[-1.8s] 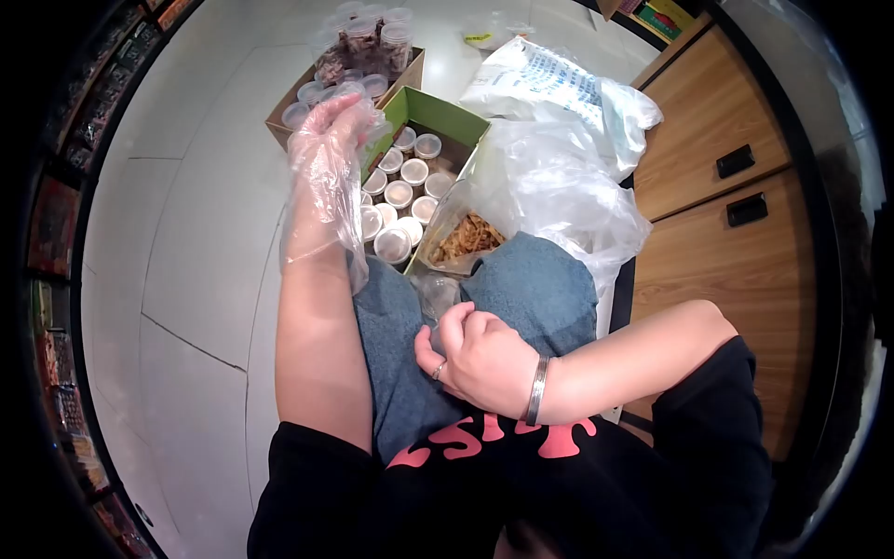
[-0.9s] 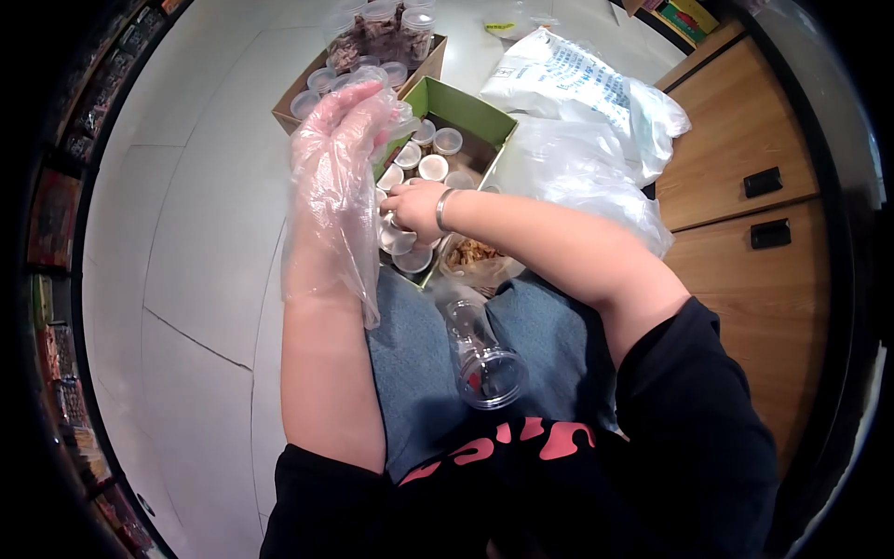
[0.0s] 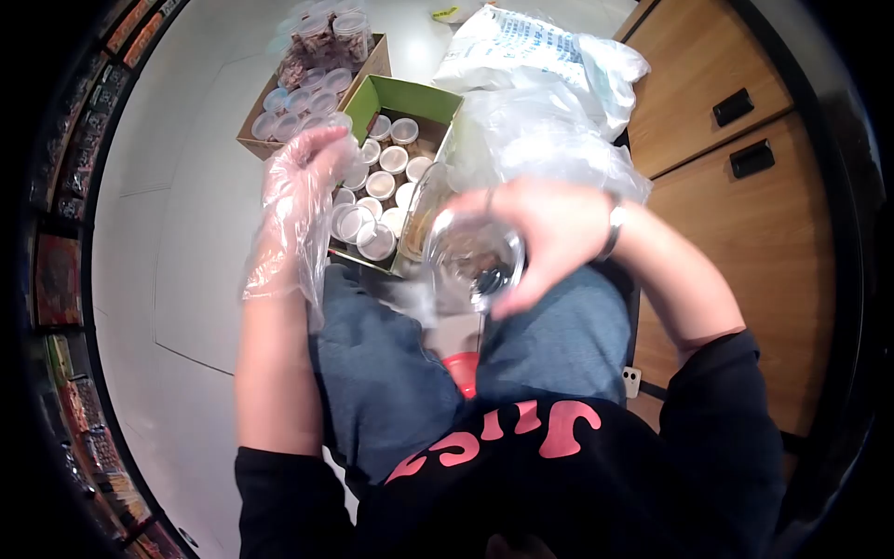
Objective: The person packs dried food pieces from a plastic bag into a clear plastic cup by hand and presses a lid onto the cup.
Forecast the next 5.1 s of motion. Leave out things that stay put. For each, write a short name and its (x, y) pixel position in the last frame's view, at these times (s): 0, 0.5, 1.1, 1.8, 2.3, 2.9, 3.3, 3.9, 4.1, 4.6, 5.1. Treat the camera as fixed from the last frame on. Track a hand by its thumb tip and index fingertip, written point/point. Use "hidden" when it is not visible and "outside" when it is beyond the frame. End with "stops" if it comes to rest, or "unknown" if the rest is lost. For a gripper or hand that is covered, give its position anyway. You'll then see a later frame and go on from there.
clear plastic jar: (475, 263) (593, 181) (596, 181) (596, 182) (583, 176) (484, 185) (479, 198) (492, 207) (484, 200) (499, 202) (531, 153)
clear plastic bag of dried food: (427, 224) (473, 214) (454, 256) (462, 243) (488, 195) (453, 237) stops
handful of brown dried food pieces: hidden hidden hidden hidden (465, 160) (462, 186) (458, 193) (490, 210) (480, 194) (505, 184) (527, 175)
left hand: (348, 141)/(345, 132) (457, 228)/(454, 226) (452, 221)/(448, 222) (473, 224)/(470, 222) (448, 179)/(440, 168) (438, 203)/(430, 164) (432, 214)/(419, 191) (461, 212)/(465, 172) (468, 217)/(485, 143) (460, 209)/(478, 202) (441, 129)/(451, 105)
right hand: (503, 311)/(444, 223) (594, 224)/(590, 161) (604, 205)/(587, 162) (607, 211)/(590, 164) (584, 219)/(575, 167) (479, 227)/(506, 161) (486, 234)/(504, 172) (481, 247)/(495, 180) (479, 236)/(494, 171) (489, 250)/(497, 187) (512, 177)/(528, 151)

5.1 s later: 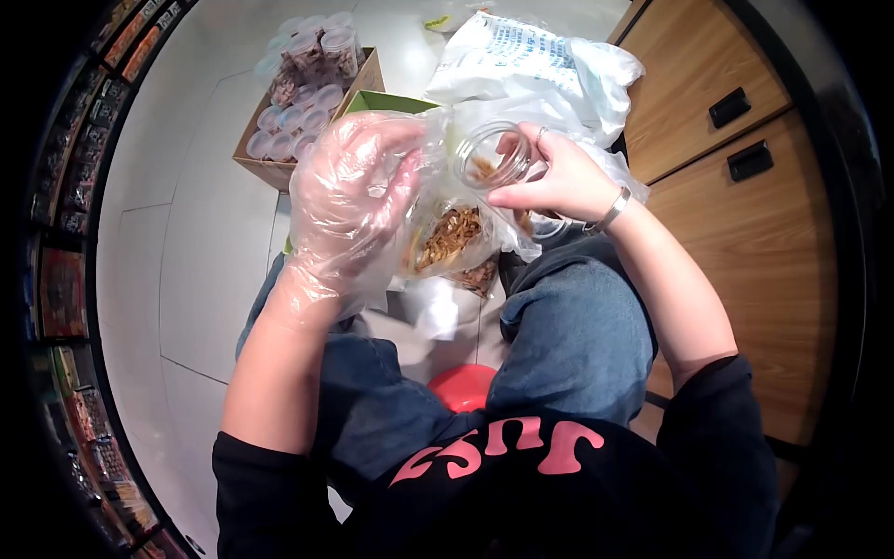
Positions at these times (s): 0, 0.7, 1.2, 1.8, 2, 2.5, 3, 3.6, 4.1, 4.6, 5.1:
clear plastic jar: (508, 175) (540, 217) (567, 185) (567, 173) (566, 177) (550, 174) (532, 202) (534, 206) (533, 208) (521, 199) (514, 209)
clear plastic bag of dried food: (451, 235) (451, 235) (457, 228) (446, 252) (444, 254) (454, 233) (446, 241) (454, 234) (446, 262) stops
handful of brown dried food pieces: (508, 196) (545, 232) (569, 195) (569, 167) (569, 176) (552, 180) (530, 206) (534, 209) (532, 215) (512, 220) hidden
bunch of long brown dried food strips: hidden hidden hidden hidden hidden (453, 224) (439, 188) (435, 175) (405, 153) (436, 143) (443, 160)
left hand: (412, 158)/(419, 135) (411, 169)/(414, 156) (456, 244)/(455, 240) (493, 244)/(483, 236) (486, 247)/(480, 242) (462, 219)/(463, 212) (441, 203)/(432, 196) (434, 192)/(428, 190) (388, 118)/(369, 117) (415, 92)/(399, 86) (436, 104)/(414, 100)
right hand: (490, 200)/(510, 169) (525, 196)/(524, 210) (559, 181)/(549, 180) (586, 193)/(559, 165) (583, 199)/(564, 173) (543, 157)/(531, 169) (514, 158)/(511, 182) (516, 161)/(519, 189) (522, 165)/(521, 191) (508, 199)/(483, 167) (516, 229)/(473, 178)

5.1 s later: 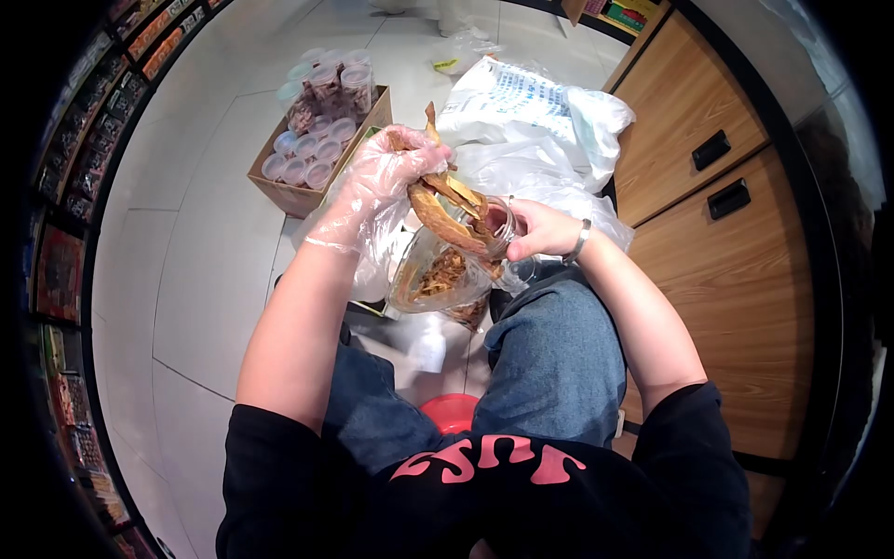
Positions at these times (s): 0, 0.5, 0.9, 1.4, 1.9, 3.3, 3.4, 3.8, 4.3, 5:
clear plastic jar: (503, 243) (500, 256) (499, 258) (498, 247) (499, 241) (491, 231) (492, 235) (494, 231) (493, 228) (498, 216)
bunch of long brown dried food strips: (446, 198) (444, 206) (442, 201) (480, 184) (478, 197) (477, 219) (478, 224) (481, 222) (491, 217) (493, 216)
left hand: (443, 151)/(425, 146) (447, 147)/(428, 143) (438, 141)/(420, 141) (495, 187)/(491, 160) (493, 193)/(494, 167) (461, 177)/(462, 171) (459, 198)/(462, 187) (459, 211)/(458, 193) (480, 192)/(483, 181) (466, 182)/(470, 170)
right hand: (503, 260)/(469, 215) (498, 277)/(466, 239) (498, 259)/(464, 235) (494, 241)/(466, 210) (496, 234)/(468, 203) (493, 234)/(467, 203) (495, 234)/(469, 203) (496, 233)/(470, 202) (500, 243)/(473, 202) (503, 214)/(482, 182)

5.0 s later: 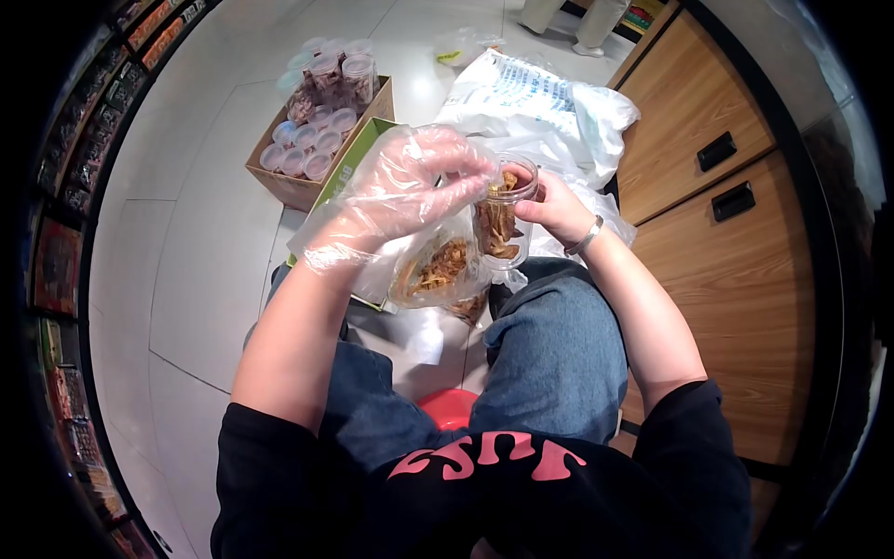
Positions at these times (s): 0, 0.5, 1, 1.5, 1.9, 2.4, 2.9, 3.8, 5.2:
clear plastic jar: (504, 212) (503, 225) (507, 230) (510, 236) (507, 206) (528, 213) (559, 218) (582, 214) (563, 207)
clear plastic bag of dried food: (440, 266) (440, 266) (440, 266) (440, 266) (440, 266) (440, 266) (449, 263) (452, 286) (451, 269)
bunch of long brown dried food strips: (499, 212) (497, 222) (496, 222) (498, 226) (501, 206) (520, 213) (556, 218) (574, 215) (559, 207)
left hand: (473, 177)/(477, 165) (470, 189)/(470, 176) (470, 199)/(470, 189) (463, 220)/(460, 208) (449, 132)/(456, 131) (440, 153)/(435, 159) (437, 281)/(434, 279) (466, 255)/(462, 242) (465, 249)/(464, 242)
right hand: (509, 211)/(487, 177) (501, 219)/(478, 193) (495, 232)/(479, 204) (495, 248)/(482, 219) (514, 199)/(491, 175) (552, 195)/(511, 175) (569, 224)/(543, 192) (599, 237)/(566, 205) (570, 214)/(551, 190)

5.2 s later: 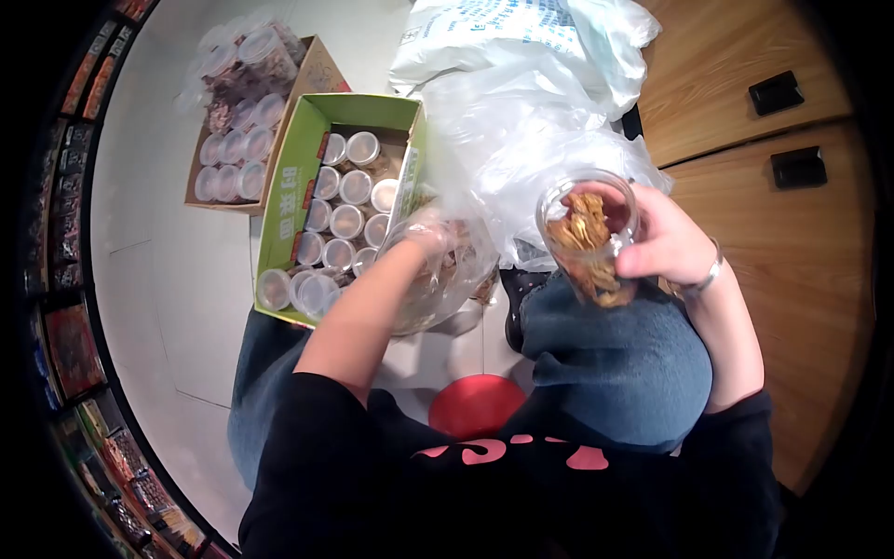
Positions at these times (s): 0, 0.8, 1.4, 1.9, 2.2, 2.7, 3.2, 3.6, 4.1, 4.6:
clear plastic jar: (591, 238) (493, 297) (466, 304) (463, 305) (449, 306) (443, 326) (425, 296) (435, 289) (467, 226) (572, 218)
clear plastic bag of dried food: (444, 263) (401, 351) (401, 351) (401, 351) (401, 351) (401, 351) (401, 351) (401, 351) (401, 351) (451, 251)
bunch of long brown dried food strips: (584, 238) (488, 301) hidden hidden hidden hidden hidden hidden hidden hidden
handful of brown dried food strips: hidden (319, 315) (384, 318) (419, 311) (409, 302) (407, 304) (405, 308) (432, 264) (468, 194) (561, 198)
left hand: (457, 235)/(455, 224) (307, 342)/(288, 291) (364, 320)/(346, 285) (399, 333)/(399, 281) (403, 330)/(405, 269) (397, 359)/(407, 338) (363, 336)/(362, 308) (349, 363)/(349, 300) (374, 295)/(366, 289) (455, 259)/(452, 256)
right hand: (606, 265)/(568, 195) (471, 313)/(461, 251) (450, 339)/(436, 260) (428, 351)/(427, 257) (418, 353)/(401, 250) (424, 363)/(383, 270) (420, 350)/(388, 248) (420, 333)/(392, 220) (453, 275)/(463, 160) (577, 282)/(558, 159)

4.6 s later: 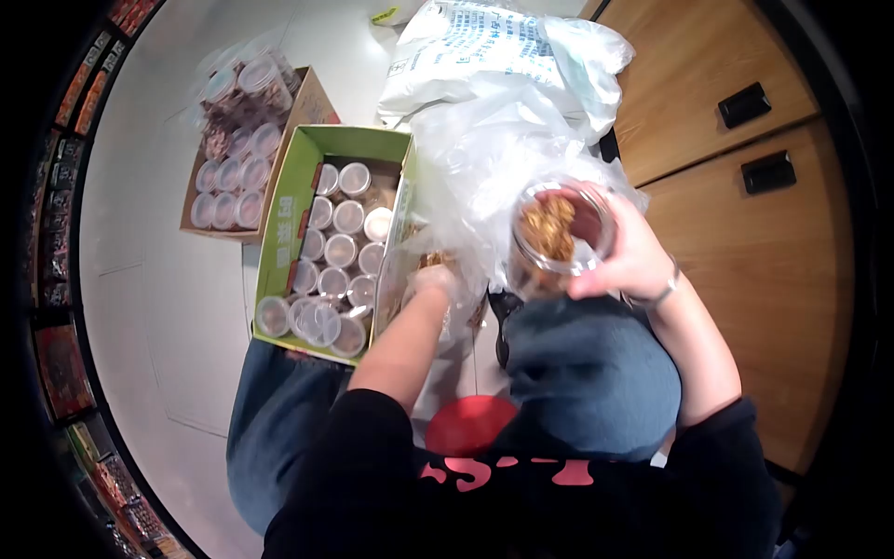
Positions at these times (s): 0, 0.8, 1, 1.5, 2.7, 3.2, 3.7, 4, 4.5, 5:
clear plastic jar: (559, 240) (571, 216) (557, 250) (534, 343) (481, 364) (489, 360) (472, 368) (468, 358) (483, 327) (552, 321)
clear plastic bag of dried food: (441, 277) (438, 291) (438, 292) (423, 308) stops
handful of brown dried food strips: (549, 224) (562, 203) (554, 225) (518, 336) hidden hidden hidden hidden hidden hidden
brown dried food strip: hidden hidden hidden (347, 265) (442, 335) (432, 340) (422, 346) (425, 344) (473, 285) (556, 282)
left hand: (446, 284)/(442, 282) (451, 269)/(445, 268) (437, 273)/(427, 271) (288, 304)/(290, 267) (379, 393)/(386, 356) (432, 404)/(428, 378) (391, 388)/(387, 373) (403, 387)/(399, 376) (348, 337)/(346, 322) (395, 322)/(399, 315)
right hand: (566, 294)/(545, 189) (583, 259)/(556, 173) (571, 260)/(545, 198) (558, 305)/(475, 284) (453, 360)/(420, 327) (444, 382)/(453, 327) (435, 392)/(430, 331) (442, 392)/(428, 324) (501, 352)/(449, 257) (610, 361)/(516, 244)

